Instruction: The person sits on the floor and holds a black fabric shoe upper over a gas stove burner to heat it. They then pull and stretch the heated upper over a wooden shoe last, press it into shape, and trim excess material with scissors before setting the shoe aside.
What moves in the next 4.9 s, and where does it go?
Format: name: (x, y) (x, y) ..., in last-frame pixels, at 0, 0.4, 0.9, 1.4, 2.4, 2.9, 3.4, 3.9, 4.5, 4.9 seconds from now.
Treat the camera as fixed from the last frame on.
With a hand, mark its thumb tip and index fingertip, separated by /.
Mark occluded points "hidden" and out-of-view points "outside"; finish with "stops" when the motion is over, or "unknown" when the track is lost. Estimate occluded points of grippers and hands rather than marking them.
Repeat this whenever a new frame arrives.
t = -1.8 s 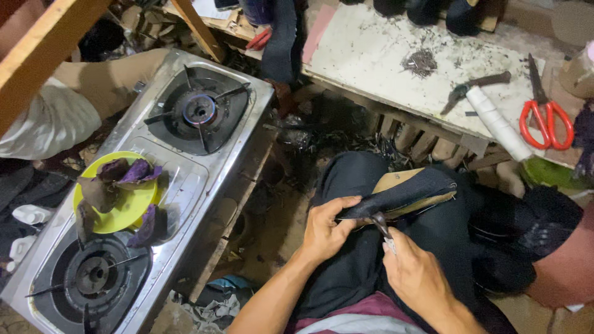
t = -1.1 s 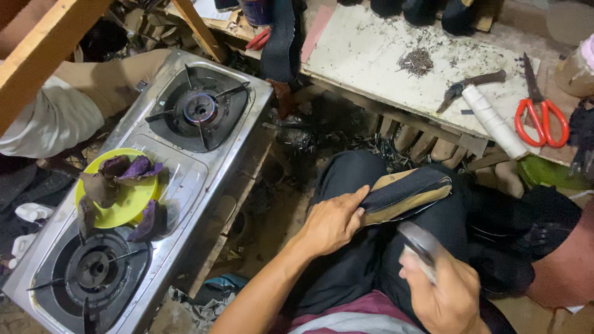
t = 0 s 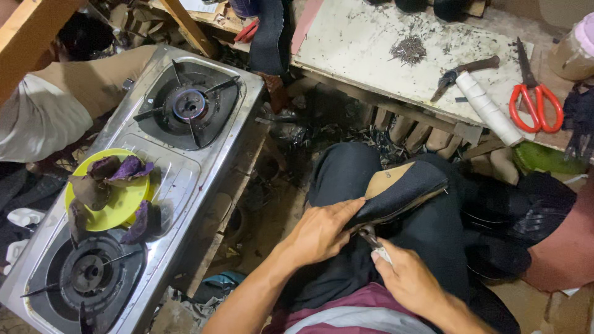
black shoe upper on a wooden last: (396, 196) (393, 190) (370, 235) (399, 230) (399, 216) (401, 226) (426, 248) (425, 249) (427, 259) (436, 262)
pliers with white-wrapped handles: (379, 250) (384, 235) (439, 70) (463, 62) (421, 40) (446, 174) (453, 226) (469, 250) (462, 238) (481, 250)
left hand: (347, 236)/(360, 198) (347, 226)/(360, 191) (364, 220)/(367, 190) (409, 207)/(403, 184) (405, 197)/(400, 179) (408, 206)/(403, 179) (437, 234)/(435, 194) (432, 226)/(431, 195) (439, 237)/(439, 202) (453, 235)/(448, 207)
right hand: (376, 254)/(373, 243) (400, 248)/(383, 227) (439, 87)/(445, 85) (457, 76)/(467, 73) (425, 58)/(419, 30) (440, 187)/(437, 192) (489, 250)/(457, 213) (463, 260)/(459, 249) (499, 260)/(466, 217) (490, 267)/(470, 236)

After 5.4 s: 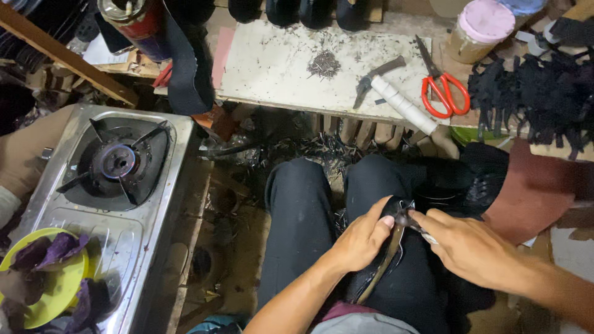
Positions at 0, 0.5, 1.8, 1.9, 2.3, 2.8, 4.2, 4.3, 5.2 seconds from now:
black shoe upper on a wooden last: (384, 251) (385, 253) (385, 255) (388, 258) (384, 253) (382, 253) (388, 265) (392, 267) (392, 274)
pliers with white-wrapped handles: (420, 231) (418, 231) (419, 236) (419, 233) (415, 240) (409, 240) (423, 262) (425, 259) (423, 280)
left hand: (389, 221)/(389, 198) (388, 220)/(390, 198) (391, 225)/(388, 200) (392, 227)/(390, 200) (389, 220)/(388, 199) (387, 218)/(387, 201) (395, 233)/(395, 212) (400, 235)/(401, 215) (392, 252)/(396, 228)
right hand: (429, 243)/(406, 211) (434, 243)/(414, 208) (428, 252)/(412, 214) (438, 249)/(420, 218) (417, 248)/(410, 213) (410, 251)/(409, 216) (419, 265)/(415, 243) (424, 267)/(422, 249) (423, 283)/(422, 280)

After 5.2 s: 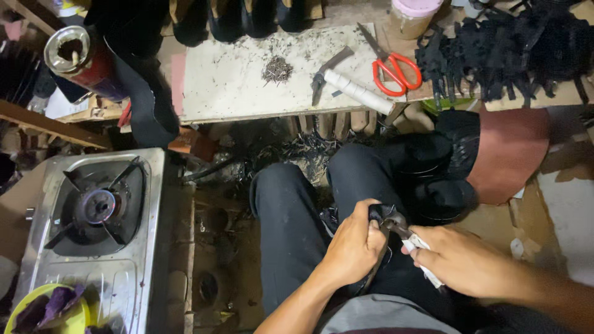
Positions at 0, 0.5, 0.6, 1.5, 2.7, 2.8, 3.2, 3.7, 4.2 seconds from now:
black shoe upper on a wooden last: (379, 249) (365, 250) (361, 252) (343, 235) (340, 224) stops
pliers with white-wrapped handles: (415, 248) (392, 243) (387, 245) (376, 278) stops
hammer with white-wrapped handle: (354, 89) (354, 89) (354, 89) (354, 89) (433, 203) (364, 201) (364, 195) (397, 193) (368, 204)
left hand: (374, 227)/(374, 203) (361, 228)/(365, 203) (357, 228)/(364, 206) (322, 196)/(336, 189) (299, 169)/(336, 171) (298, 168)/(334, 168) (298, 168)/(337, 168) (298, 168)/(336, 166) (293, 167)/(333, 164)
right hand: (412, 251)/(412, 248) (394, 255)/(392, 234) (392, 258)/(388, 233) (364, 200)/(368, 178) (374, 213)/(381, 205) (365, 214)/(373, 206) (363, 212)/(362, 193) (368, 190)/(369, 166) (369, 232)/(370, 215)

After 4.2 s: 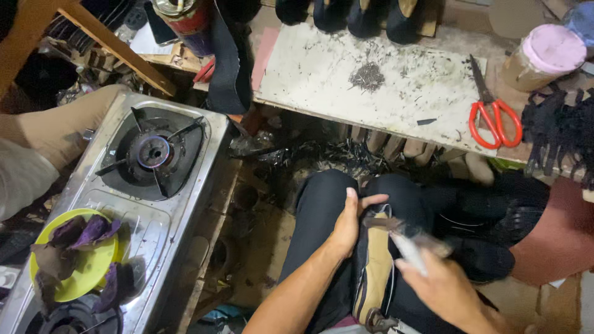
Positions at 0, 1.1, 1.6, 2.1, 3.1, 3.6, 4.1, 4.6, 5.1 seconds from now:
black shoe upper on a wooden last: (375, 265) (371, 259) (400, 289) (419, 305) (374, 253) (389, 273) (389, 278) (383, 280) (381, 289)
pliers with white-wrapped handles: (394, 327) (400, 318) (445, 312) (464, 316) (397, 261) (405, 283) (402, 289) (393, 300) (382, 308)
hammer with white-wrapped handle: (408, 250) (456, 133) stops
left hand: (349, 189)/(387, 198) (374, 227)/(375, 202) (411, 282)/(404, 247) (428, 313)/(426, 271) (360, 248)/(369, 220) (376, 271)/(383, 237) (375, 276)/(380, 244) (368, 282)/(372, 248) (365, 304)/(371, 270)
right hand: (400, 280)/(406, 262) (396, 317)/(387, 299) (428, 318)/(420, 312) outside/(458, 314) (407, 267)/(396, 226) (420, 297)/(409, 249) (407, 305)/(405, 259) (395, 313)/(393, 269) (386, 319)/(384, 285)

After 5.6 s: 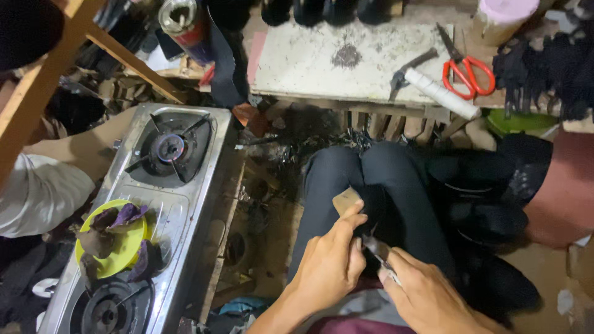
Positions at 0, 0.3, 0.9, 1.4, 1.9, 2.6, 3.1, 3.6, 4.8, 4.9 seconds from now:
black shoe upper on a wooden last: (364, 223) (363, 220) (363, 223) (353, 213) (348, 213) (367, 222) (374, 214) stops
pliers with white-wrapped handles: (385, 263) (382, 267) (384, 287) (370, 264) (372, 252) (373, 273) stops
hammer with white-wrapped handle: (434, 90) (434, 90) (434, 90) (434, 90) (434, 90) (434, 90) (459, 83) (498, 226) (494, 146) (404, 176)
left hand: (356, 246)/(359, 218) (353, 248)/(357, 222) (349, 261)/(354, 230) (338, 239)/(344, 220) (316, 222)/(324, 206) (346, 170)/(349, 173) (358, 147)/(378, 164) (363, 154)/(385, 174) (356, 151)/(383, 172) (355, 149)/(382, 171)
right hand: (381, 273)/(374, 251) (378, 275)/(373, 246) (386, 298)/(374, 304) (371, 274)/(375, 274) (359, 259)/(356, 247) (415, 124)/(423, 107) (460, 106)/(470, 86) (462, 234)/(460, 215) (446, 178)/(446, 153) (404, 187)/(413, 176)

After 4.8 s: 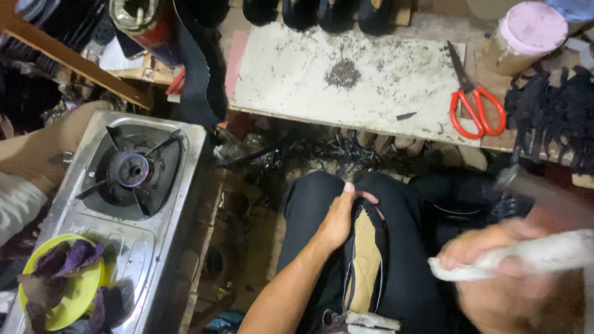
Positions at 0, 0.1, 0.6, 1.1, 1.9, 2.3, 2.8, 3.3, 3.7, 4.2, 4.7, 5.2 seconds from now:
black shoe upper on a wooden last: (366, 258) (364, 258) (366, 260) (355, 269) (340, 233) (376, 260) (372, 288) (373, 289) (375, 289) (372, 287) (366, 279) (364, 278)
pliers with white-wrapped handles: (362, 323) (362, 323) (362, 323) (362, 323) (362, 323) (362, 323) (362, 323) (362, 323) (362, 323) (362, 323) (362, 323) (428, 332)
hammer with white-wrapped handle: (524, 250) (402, 232) (426, 191) (433, 117) (449, 132) stops
left hand: (348, 182)/(376, 204) (347, 181)/(375, 203) (350, 188)/(379, 200) (336, 221)/(358, 213) (289, 177)/(320, 169) (321, 193)/(360, 176) (335, 216)/(369, 220) (374, 318)/(372, 241) (372, 310)/(373, 235) (370, 303)/(370, 245) (366, 271)/(360, 220) (366, 265)/(362, 215)
right hand: (455, 258)/(455, 223) (400, 236)/(410, 223) (419, 212)/(435, 206) (433, 139)/(441, 115) (432, 311)/(426, 287) (386, 311)/(405, 270) outside/(409, 320) (375, 302)/(371, 240) (376, 303)/(370, 252) (374, 298)/(368, 260) (376, 275)/(377, 239) outside/(421, 302)

